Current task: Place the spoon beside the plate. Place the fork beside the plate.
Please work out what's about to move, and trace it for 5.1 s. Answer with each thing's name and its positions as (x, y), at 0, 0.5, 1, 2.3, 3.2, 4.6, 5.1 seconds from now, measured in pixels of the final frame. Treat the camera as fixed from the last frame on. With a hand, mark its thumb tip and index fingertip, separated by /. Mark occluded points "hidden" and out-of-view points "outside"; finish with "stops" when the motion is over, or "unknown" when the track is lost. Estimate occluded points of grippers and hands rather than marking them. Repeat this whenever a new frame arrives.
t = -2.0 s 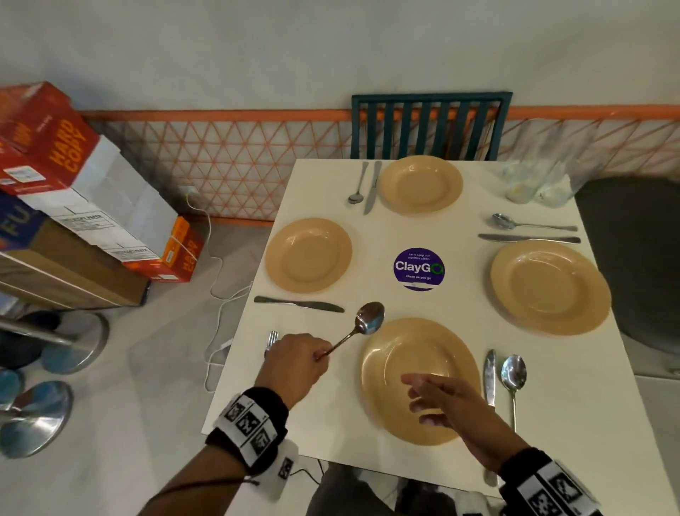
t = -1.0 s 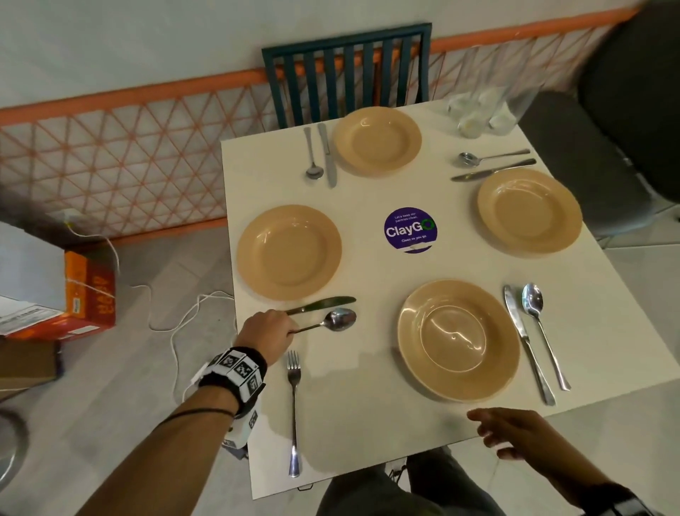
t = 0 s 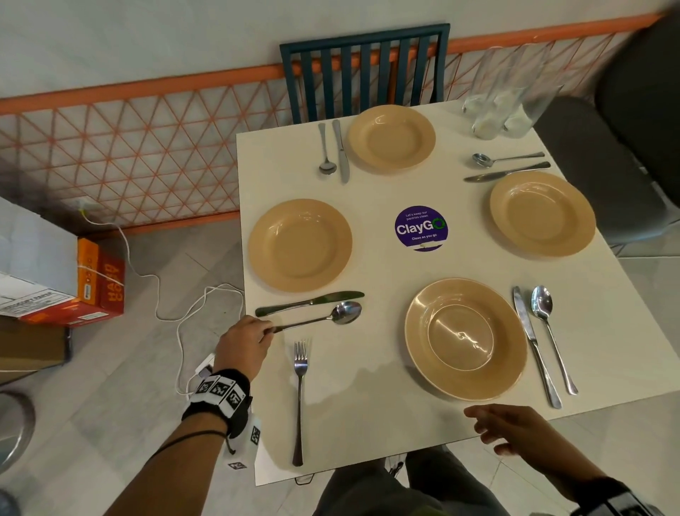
metal fork: hidden hidden hidden (517, 393) (396, 357) stops
metal fork: hidden hidden hidden hidden hidden (555, 387) (360, 274)
metal fork: (300, 402) (300, 402) (302, 402) (582, 414) (557, 380) (590, 393) (535, 374)
left hand: (272, 335)/(271, 327) (269, 333)/(269, 324) (312, 385)/(297, 386) (526, 393)/(525, 377) (398, 357)/(393, 345) (516, 387)/(518, 381) (330, 295)/(337, 283)
right hand: (477, 411)/(466, 418) (478, 410)/(466, 416) (469, 403)/(459, 409) (519, 378)/(497, 389) (522, 363)/(508, 372) (528, 361)/(515, 371) (496, 350)/(482, 359)

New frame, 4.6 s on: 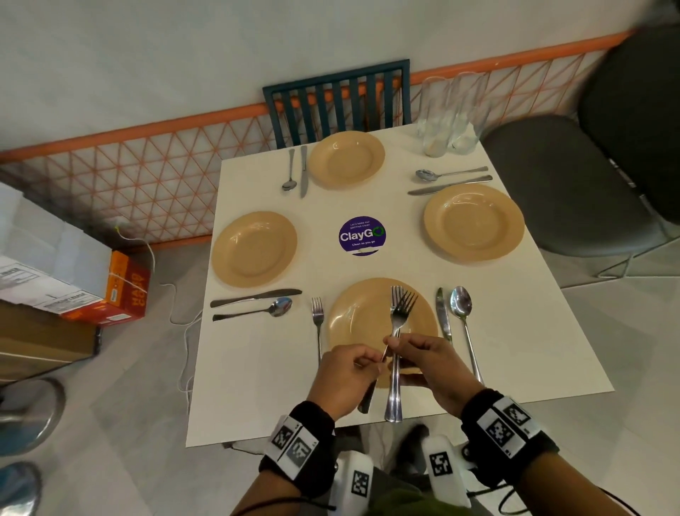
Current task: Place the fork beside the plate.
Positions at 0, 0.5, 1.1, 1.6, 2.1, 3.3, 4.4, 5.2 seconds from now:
metal fork: (385, 354) (256, 262) (231, 202) (253, 207) (256, 208) stops
metal fork: (395, 354) (370, 343) (334, 319) (340, 310) (327, 302) (333, 304) (335, 311) (470, 376)
left hand: (382, 364)/(385, 359) (240, 281)/(249, 272) (219, 206)/(229, 205) (241, 207)/(251, 207) (247, 208)/(256, 206) (245, 211)/(252, 209) (288, 295)/(295, 290) (463, 395)/(476, 392)
right hand: (390, 340)/(382, 350) (363, 329)/(360, 340) (332, 316)/(327, 311) (338, 308)/(335, 304) (314, 298)/(327, 304) (326, 300)/(330, 304) (335, 305)/(330, 304) (463, 359)/(448, 363)

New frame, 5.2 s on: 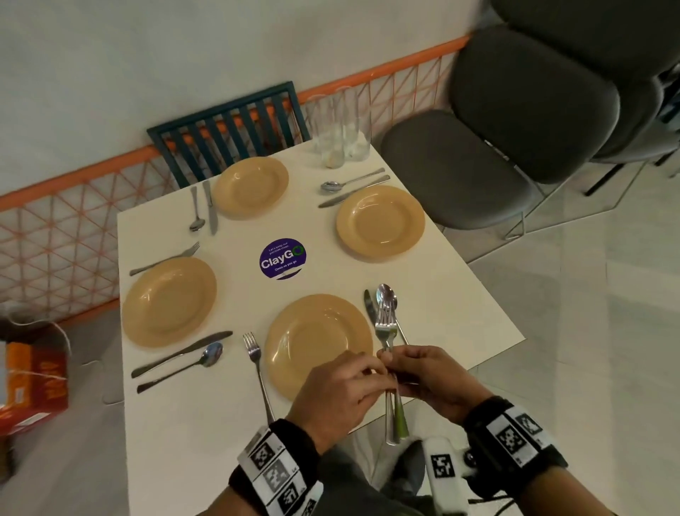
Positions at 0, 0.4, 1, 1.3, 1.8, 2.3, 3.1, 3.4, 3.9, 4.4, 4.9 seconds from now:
metal fork: (389, 378) (400, 340) (373, 272) (391, 273) (397, 270) (396, 269) (397, 267) (397, 265) (400, 261) stops
metal fork: (394, 370) (411, 340) (461, 325) (488, 319) (511, 303) (505, 297) (498, 293) (498, 289) (504, 287) (446, 276) (376, 304)
left hand: (389, 391)/(400, 384) (396, 339)/(407, 328) (382, 276)/(404, 257) (400, 273)/(419, 261) (405, 275)/(421, 263) (407, 275)/(418, 263) (413, 288)/(416, 267) (415, 287)/(417, 265) (420, 281)/(422, 259) (422, 278)/(437, 267) (344, 314)/(355, 299)
right hand: (385, 356)/(376, 362) (403, 322)/(392, 329) (457, 312)/(444, 314) (484, 306)/(470, 309) (507, 294)/(493, 298) (501, 288)/(488, 293) (494, 282)/(480, 291) (495, 280)/(481, 287) (500, 277)/(486, 284) (435, 270)/(428, 276) (356, 306)/(349, 281)

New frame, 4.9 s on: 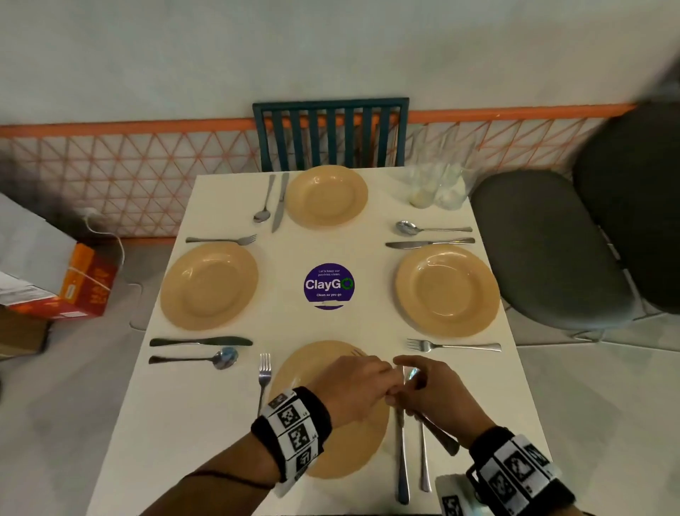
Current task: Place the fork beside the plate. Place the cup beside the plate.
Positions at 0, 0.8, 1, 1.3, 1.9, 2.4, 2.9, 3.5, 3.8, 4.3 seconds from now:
metal fork: (412, 409) hidden hidden hidden hidden hidden (386, 182) stops
tall clear glass: (426, 180) (426, 180) (426, 180) (426, 180) (426, 180) (426, 180) (426, 180) (429, 173) (424, 165) (303, 211)
tall clear glass: (458, 182) (458, 182) (458, 182) (458, 182) (458, 182) (458, 182) (458, 182) (461, 175) (461, 175) (431, 205)

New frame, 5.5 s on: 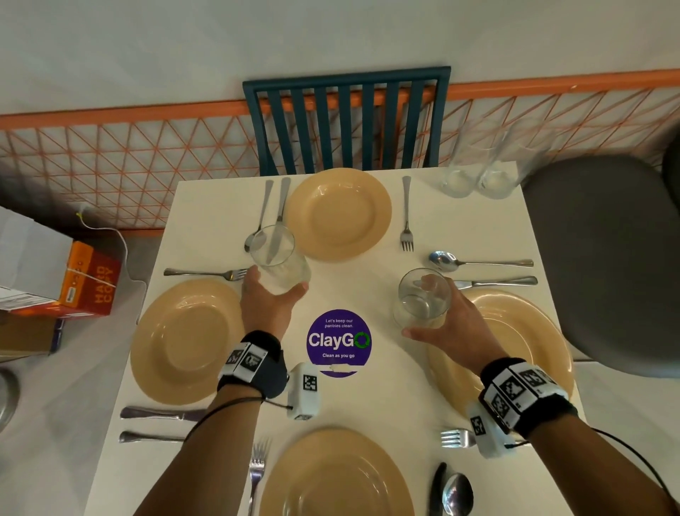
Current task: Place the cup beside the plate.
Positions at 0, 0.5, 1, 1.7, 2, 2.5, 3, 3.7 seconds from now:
tall clear glass: (469, 160) (469, 160) (469, 160) (471, 150) (445, 114) (335, 203) (237, 375) (250, 363)
tall clear glass: (512, 160) (512, 160) (512, 160) (512, 155) (526, 155) (499, 202) (381, 415) (405, 419)
left hand: (304, 283)/(260, 267) (371, 233)/(364, 212) (454, 185)/(442, 146) (481, 173)/(455, 147) (461, 140)/(431, 109) (362, 247)/(324, 192) (262, 407)/(233, 355) (270, 386)/(238, 349)
right hand: (402, 336)/(423, 281) (510, 271)/(518, 243) (509, 195)/(554, 163) (491, 169)/(527, 151) (501, 169)/(540, 147) (465, 249)/(516, 184) (355, 462)/(391, 394) (385, 454)/(413, 403)

